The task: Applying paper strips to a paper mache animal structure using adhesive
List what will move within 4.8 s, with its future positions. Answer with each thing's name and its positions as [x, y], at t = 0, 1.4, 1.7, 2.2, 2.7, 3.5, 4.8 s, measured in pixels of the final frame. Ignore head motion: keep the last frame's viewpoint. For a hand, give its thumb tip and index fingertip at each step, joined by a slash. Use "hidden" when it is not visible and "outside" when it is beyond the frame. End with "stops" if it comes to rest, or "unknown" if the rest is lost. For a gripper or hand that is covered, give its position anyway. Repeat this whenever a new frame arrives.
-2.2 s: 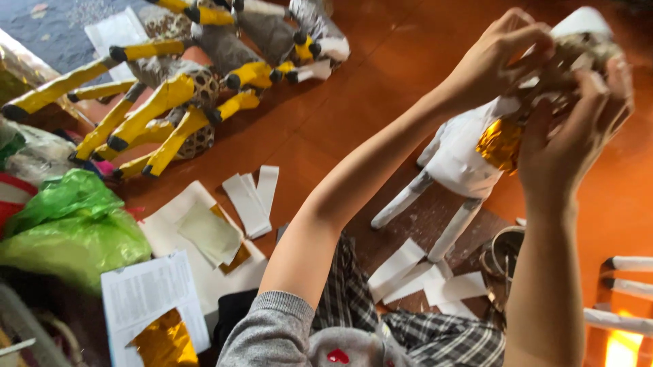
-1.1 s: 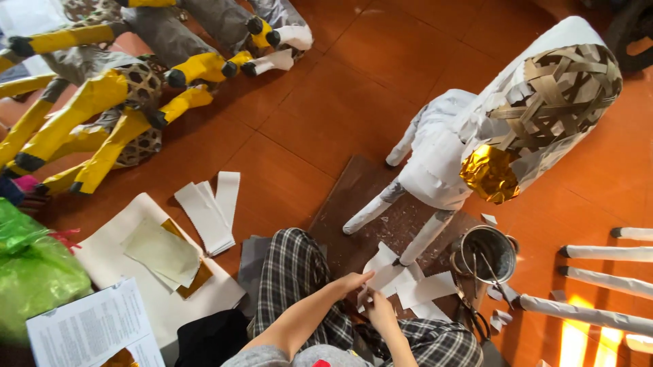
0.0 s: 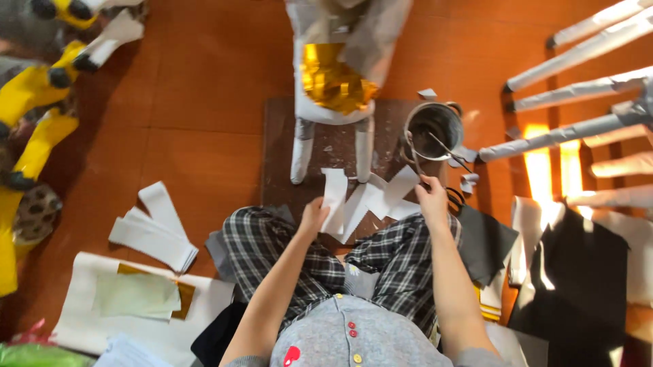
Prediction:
long white serrated paper strip: [334, 199] [318, 196] [317, 192] [318, 190] [318, 192] [329, 201] [316, 225]
thin glue stick applicator: [416, 163] hidden [337, 232] [349, 232] [324, 179] hidden [427, 159]
left hand: [328, 208]/[330, 200] [326, 222]/[327, 218] [323, 212]/[324, 212] [322, 209]/[323, 207] [321, 210]/[322, 209] [323, 188]/[330, 189] [282, 199]/[281, 193]
right hand: [415, 186]/[419, 175] [349, 219]/[342, 204] [365, 256]/[355, 245] [370, 264]/[364, 250] [335, 203]/[334, 191] [403, 174]/[408, 151] [401, 192]/[397, 190]

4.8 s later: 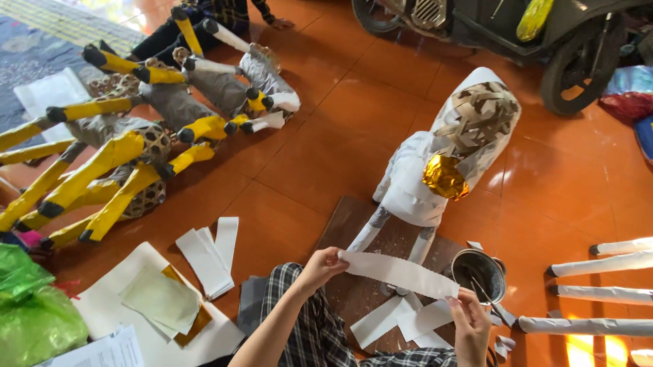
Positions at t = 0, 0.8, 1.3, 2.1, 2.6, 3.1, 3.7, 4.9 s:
long white serrated paper strip: [399, 273] [396, 274] [395, 271] [393, 270] [393, 270] [395, 275] [398, 273] [423, 266]
left hand: [349, 265]/[350, 261] [345, 264]/[345, 263] [344, 262]/[343, 260] [342, 261]/[340, 260] [341, 262]/[339, 261] [342, 264]/[340, 264] [345, 263]/[342, 263] [356, 251]/[358, 249]
right hand: [452, 299]/[448, 296] [447, 297]/[449, 295] [443, 291]/[446, 288] [441, 288]/[444, 287] [440, 287]/[443, 286] [444, 291]/[446, 290] [447, 291]/[449, 290] [478, 288]/[483, 290]

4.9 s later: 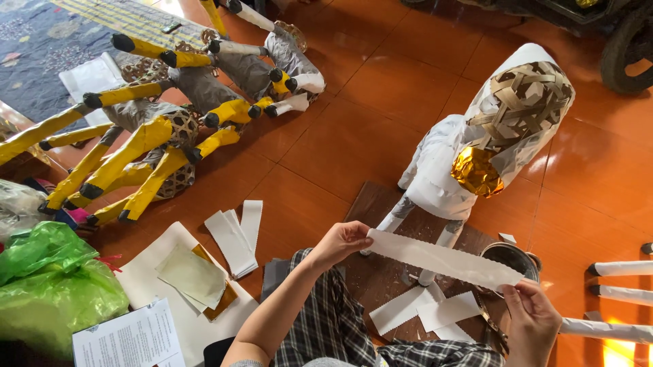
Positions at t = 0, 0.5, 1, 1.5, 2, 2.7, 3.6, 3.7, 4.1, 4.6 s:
long white serrated paper strip: [444, 260] [449, 258] [453, 255] [457, 253] [469, 239] [576, 52] [514, 69] stops
left hand: [373, 241]/[375, 239] [372, 237]/[375, 233] [374, 233]/[377, 229] [376, 232]/[379, 228] [382, 213]/[386, 208] [458, 27]/outside [438, 87]/[471, 61] [440, 89]/[471, 64] [439, 76]/[458, 46] [437, 76]/[459, 58]
right hand: [503, 286]/[509, 289] [513, 286]/[517, 291] [521, 286]/[527, 287] [522, 286]/[528, 291] [555, 278]/[569, 279] outside [588, 120]/[583, 110] [585, 120]/[579, 109] [610, 117]/[609, 95] [608, 108]/[596, 101]

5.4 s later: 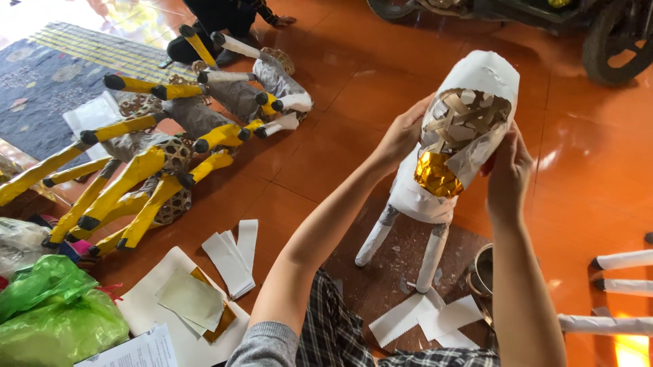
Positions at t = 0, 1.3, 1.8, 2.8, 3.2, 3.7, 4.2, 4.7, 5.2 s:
left hand: [430, 113]/[445, 95] [428, 113]/[445, 87] [417, 131]/[434, 107] [378, 306]/[383, 305] [376, 301]/[381, 306] [377, 301]/[383, 307] [375, 298]/[380, 305] stops
right hand: [511, 134]/[496, 120] [563, 114]/[557, 77] [569, 110]/[527, 90] [386, 345]/[393, 335] [383, 341]/[389, 333] [368, 348]/[386, 340] [378, 344]/[386, 336] [381, 345]/[394, 333] [369, 343]/[385, 332]

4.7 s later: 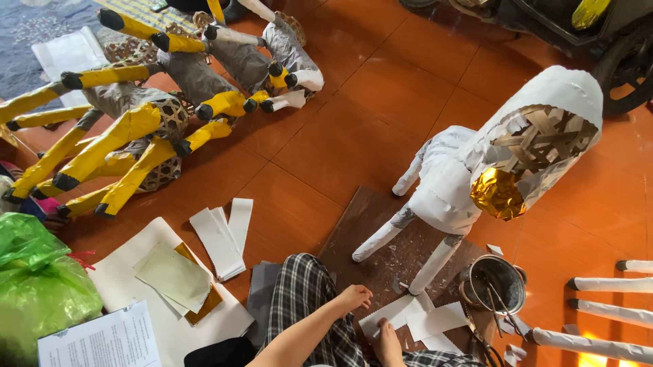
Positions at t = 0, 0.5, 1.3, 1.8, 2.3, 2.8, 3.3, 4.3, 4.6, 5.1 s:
left hand: [369, 292]/[373, 299] [366, 292]/[370, 298] [378, 314]/[380, 314] [485, 313]/[510, 307] [361, 296]/[366, 296] [356, 302]/[354, 303] [358, 311]/[359, 313] [355, 309]/[364, 310] stops
right hand: [365, 336]/[378, 327] [355, 334]/[371, 325] [363, 336]/[371, 318] [370, 337]/[372, 325] [352, 333]/[365, 322] [355, 339]/[364, 319] [362, 337]/[365, 318] [362, 332]/[365, 319] [362, 332]/[365, 319] [370, 326]/[373, 319]

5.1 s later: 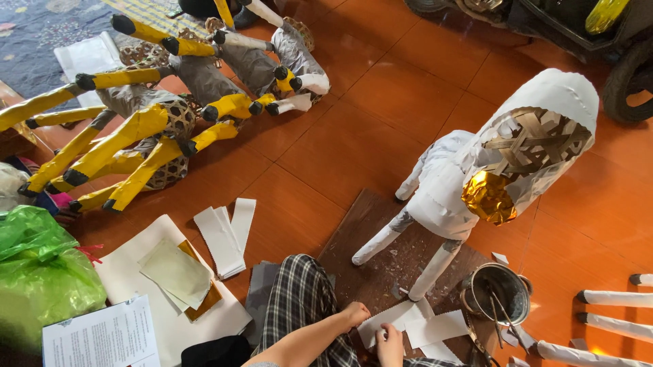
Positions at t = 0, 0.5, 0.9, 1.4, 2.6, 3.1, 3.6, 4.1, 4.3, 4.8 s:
white serrated paper strip: [388, 322] [388, 322] [388, 322] [392, 324] [399, 321] [380, 318] [385, 335] [402, 333] [403, 328] [394, 320]
left hand: [367, 315]/[373, 318] [368, 316]/[374, 319] [368, 315]/[373, 319] [381, 326]/[373, 332] [386, 321]/[379, 333] [383, 327]/[387, 330] [385, 338]/[387, 343] [381, 346]/[387, 347] [382, 342]/[385, 338] [378, 335]/[380, 331]
right hand: [377, 331]/[380, 324] [393, 332]/[397, 336] [395, 331]/[396, 336] [397, 331]/[396, 335] [385, 343]/[380, 331] [369, 346]/[369, 338] [404, 341]/[405, 323] [429, 328]/[436, 320] [433, 323]/[435, 316] [433, 308]/[438, 302]

